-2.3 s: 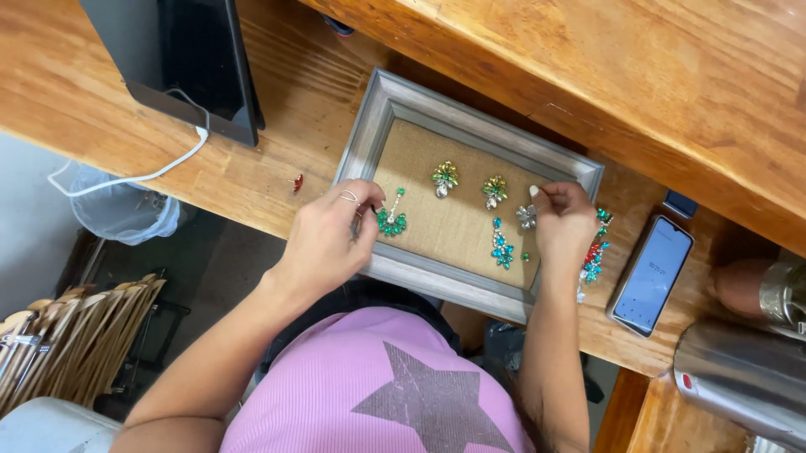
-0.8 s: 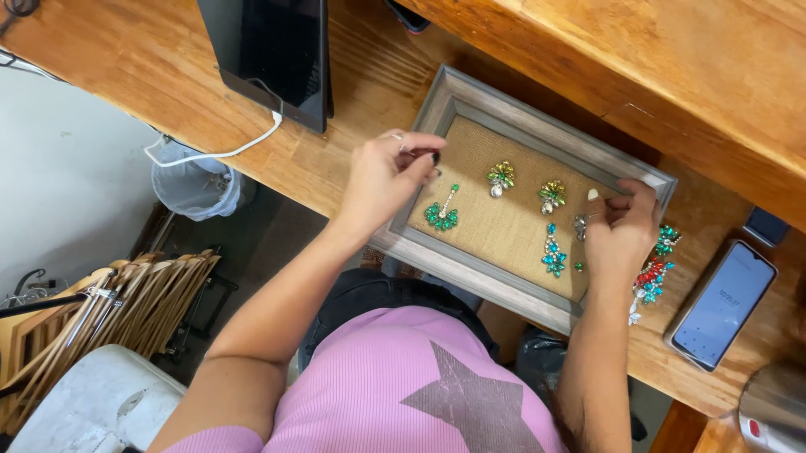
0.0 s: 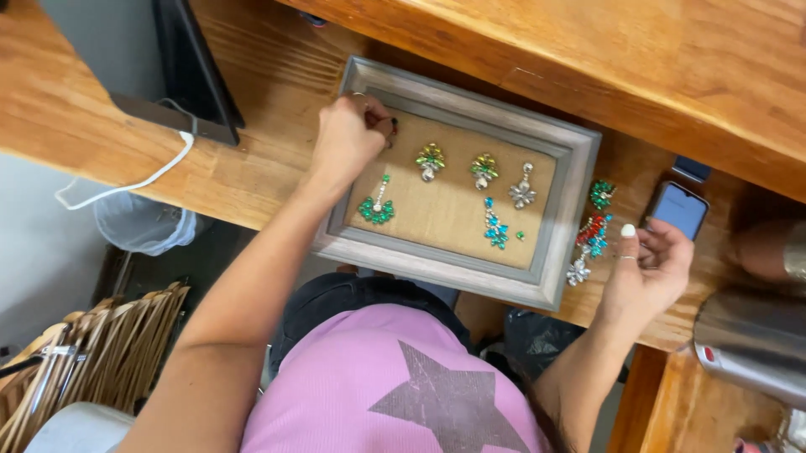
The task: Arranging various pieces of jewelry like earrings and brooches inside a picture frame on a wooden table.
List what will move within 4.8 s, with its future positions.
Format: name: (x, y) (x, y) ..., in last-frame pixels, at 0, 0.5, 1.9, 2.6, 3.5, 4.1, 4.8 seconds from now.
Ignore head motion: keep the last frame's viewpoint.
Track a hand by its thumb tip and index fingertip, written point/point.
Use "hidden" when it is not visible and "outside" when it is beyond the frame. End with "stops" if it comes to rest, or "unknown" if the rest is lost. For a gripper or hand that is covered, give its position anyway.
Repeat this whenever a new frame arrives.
curved red gem ear cuff: (588, 232) (589, 232) (441, 210) stops
blue gem drop earring: (598, 244) (598, 244) (598, 244) hidden (471, 227) (466, 218) (466, 218)
left hand: (375, 130)/(391, 127) (381, 124)/(386, 107) (416, 244)/(420, 224) (405, 234)/(408, 226) (407, 248)/(407, 240) (435, 261)/(444, 246) (422, 258)/(419, 239)
right hand: (631, 233)/(653, 224) (611, 232)/(612, 233) (452, 201)/(463, 196) (597, 224)/(613, 226) (482, 210)/(487, 205) (527, 206)/(537, 201) (600, 240)/(611, 243)

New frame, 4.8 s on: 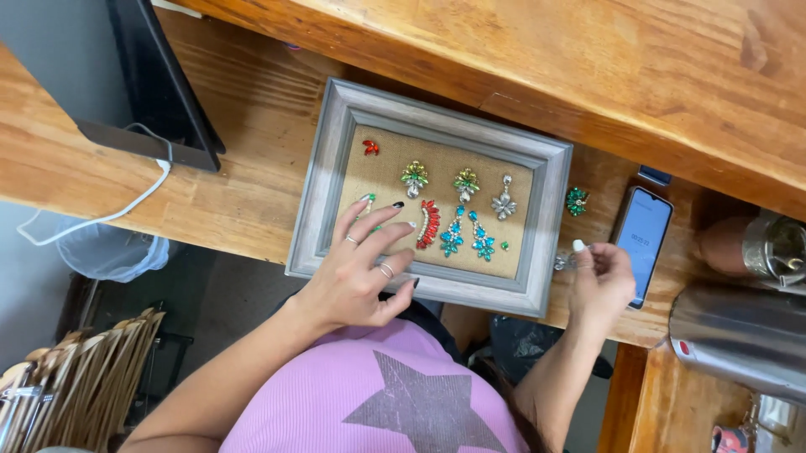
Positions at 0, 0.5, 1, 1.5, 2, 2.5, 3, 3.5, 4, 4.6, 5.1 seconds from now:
silver flower drop earring: (563, 262) (457, 183) (443, 176) stops
green fan earring: (576, 201) (576, 201) (576, 201) (576, 201) (576, 201) (572, 207) (556, 248) (511, 228) (511, 232) (506, 239) (506, 239)
left hand: (415, 277)/(411, 258) (373, 253)/(366, 242) (360, 230)/(351, 225) (399, 206)/(411, 169) (432, 225)/(429, 172) (399, 247)/(400, 214) (393, 250)/(397, 227) (388, 254)/(392, 233) (380, 244)/(381, 228) (393, 205)/(367, 191) (374, 204)/(366, 197)
right hand: (579, 247)/(590, 249) (456, 162)/(467, 157) (449, 153)/(453, 144) (480, 160)/(485, 149) (632, 204)/(633, 195) (574, 200)/(588, 200) (556, 234)/(574, 218) (526, 229)/(533, 216) (533, 232)/(539, 223) (524, 231)/(528, 228) (522, 235)/(524, 234)

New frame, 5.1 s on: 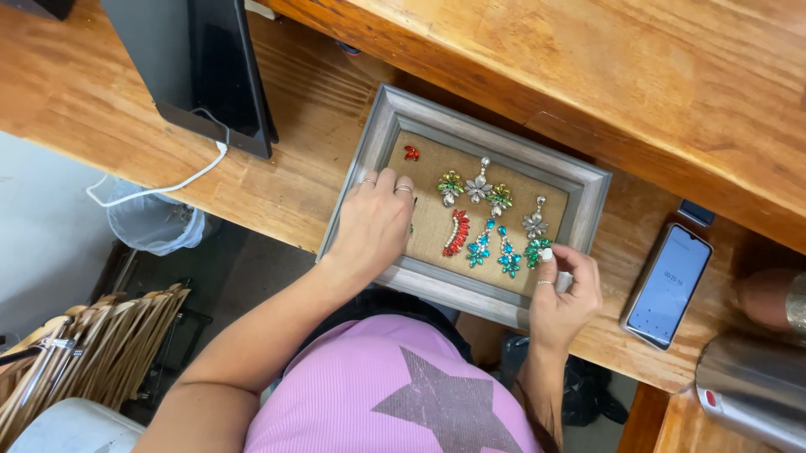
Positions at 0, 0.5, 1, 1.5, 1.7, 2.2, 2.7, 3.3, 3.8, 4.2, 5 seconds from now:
green fan earring: hidden (392, 208) (319, 211) (330, 209) (327, 207) (321, 202) (315, 198) stops
small red gem earring: (411, 152) (411, 152) (411, 152) (411, 152) (411, 152) (411, 152) (388, 145) (360, 137) hidden hidden (335, 141)
curved red gem ear cuff: (456, 233) (456, 233) (456, 234) (466, 240) (496, 245) (625, 283) (586, 274) (598, 267) stops
blue gem drop earring: (480, 247) (480, 247) (480, 247) (480, 247) (480, 247) (480, 247) (480, 247) (480, 247) (473, 248) (484, 249) (584, 283)
left hand: (407, 202)/(400, 195) (388, 196)/(386, 168) (320, 189)/(326, 173) (332, 189)/(336, 184) (331, 191)/(335, 189) (384, 178)/(389, 157) (402, 163)/(402, 164) (356, 145)/(357, 137) (325, 151)/(331, 150) (347, 141)/(350, 130) (454, 188)/(448, 169)
right hand: (550, 251)/(553, 249) (509, 234)/(513, 224) (459, 219)/(473, 214) (478, 218)/(488, 215) (520, 225)/(529, 223) (652, 263)/(661, 269) (598, 261)/(602, 262) (606, 265)/(618, 262) (484, 220)/(500, 225) (497, 226)/(505, 230) (593, 280)/(599, 271)

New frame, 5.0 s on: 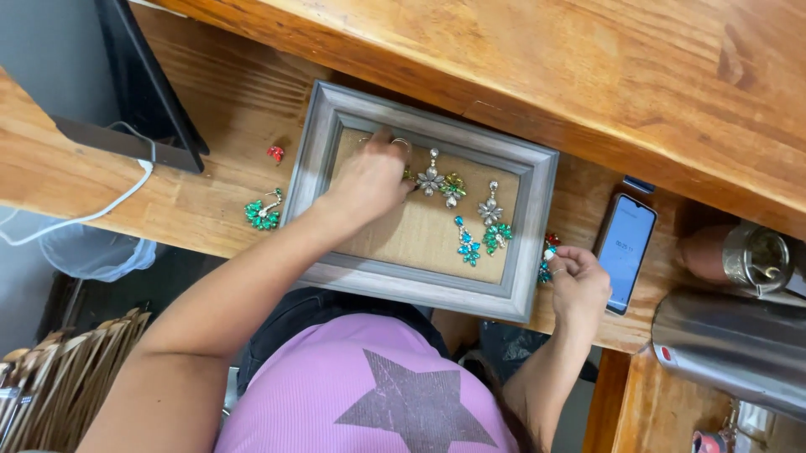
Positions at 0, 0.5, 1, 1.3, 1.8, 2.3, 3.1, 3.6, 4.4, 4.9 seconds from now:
blue gem drop earring: (467, 244) (467, 244) (467, 244) (467, 244) (467, 244) (467, 244) (467, 244) (472, 245) (370, 226) (266, 207)
silver flower drop earring: (490, 208) (490, 208) (490, 208) (490, 208) (490, 208) (490, 208) (490, 208) (490, 208) (490, 208) (476, 220)
silver flower drop earring: (429, 177) (429, 177) (429, 177) (429, 177) (436, 177) (466, 200) (563, 219) stops
yellow-green crystal earring: (408, 176) (403, 182) (315, 181) (268, 185) (280, 172) stops
left hand: (410, 186)/(403, 167) (406, 179)/(410, 168) (318, 176)/(321, 148) (269, 176)/(263, 157) (279, 169)/(277, 155) (358, 201)/(364, 188) (464, 215)/(469, 217) (464, 220)/(467, 222) (412, 236)/(408, 240) (260, 194)/(284, 173)
right hand: (555, 261)/(560, 252) (555, 245)/(565, 244) (480, 189)/(487, 174) (449, 151)/(461, 140) (444, 151)/(446, 145) (490, 181)/(497, 169) (570, 196)/(580, 191) (555, 225)/(565, 216) (511, 209)/(521, 197) (500, 187)/(505, 183)

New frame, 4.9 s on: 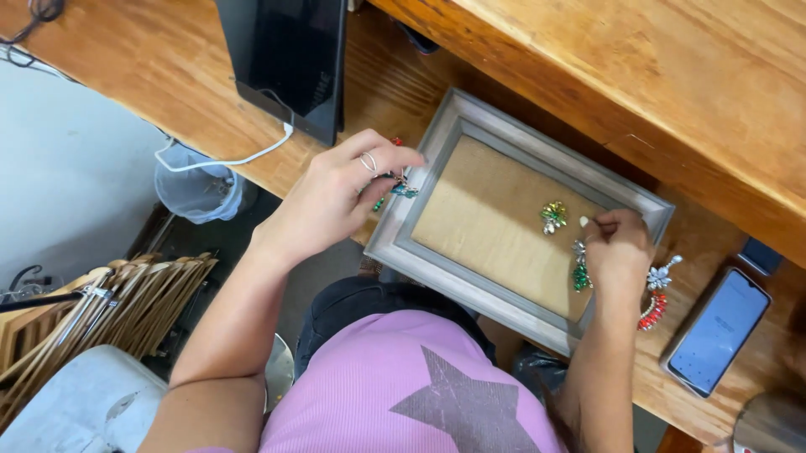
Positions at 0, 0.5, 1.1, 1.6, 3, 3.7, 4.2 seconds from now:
blue gem drop earring: (402, 187) (370, 176) (376, 171) (382, 166) stops
silver flower drop earring: (581, 249) (584, 266) (669, 336) (631, 313) hidden hidden hidden
green fan earring: (581, 276) (581, 276) (581, 276) (581, 276) (581, 276) (584, 255) (572, 273)
yellow-green crystal earring: (553, 216) (553, 216) (553, 216) (553, 216) (462, 211) (440, 230) (360, 166)
left hand: (393, 176)/(422, 162) (360, 158)/(382, 118) (370, 175)/(394, 134) (527, 228)/(549, 217) (460, 214)/(470, 189) (437, 232)/(451, 210) (359, 176)/(368, 152)
right hand: (592, 226)/(600, 223) (611, 238)/(619, 241) (691, 319)/(716, 318) (641, 299)/(652, 297) (581, 274)/(603, 273) (605, 254)/(609, 252) (590, 272)/(598, 270)

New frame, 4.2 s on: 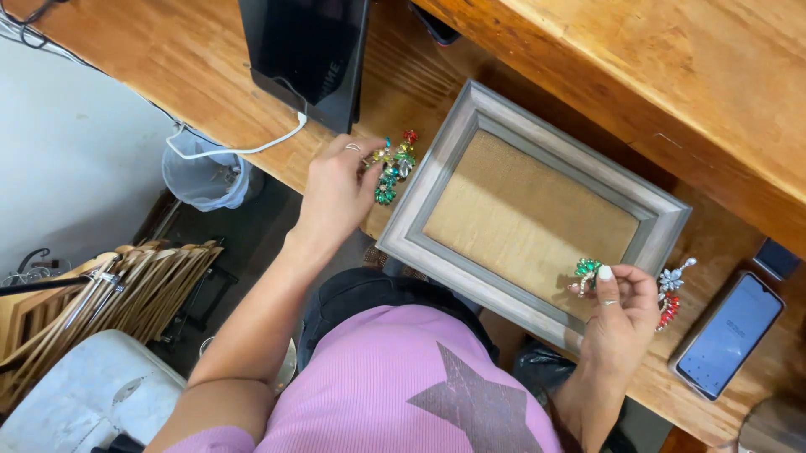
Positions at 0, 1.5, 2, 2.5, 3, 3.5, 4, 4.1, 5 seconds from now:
green fan earring: (587, 272) (536, 259) (486, 183) (484, 175) stops
yellow-green crystal earring: (377, 157) (369, 172) (369, 172) (369, 172) (369, 172) (369, 172) (372, 184) (370, 184) (409, 154)
left hand: (374, 168)/(385, 143) (534, 250)/(541, 232) (490, 176)/(506, 152) (483, 160)/(500, 154) (487, 165)/(501, 161) (450, 176)/(465, 165) (378, 186)/(386, 174) (374, 186)/(382, 171) (407, 162)/(413, 139)
right hand: (606, 271)/(614, 270) (535, 271)/(542, 272) (595, 293)/(601, 286) (604, 294)/(610, 288) (586, 285)/(594, 287) (573, 251)/(578, 248) (522, 174)/(523, 166) (524, 171)/(525, 163) (604, 246)/(618, 216)

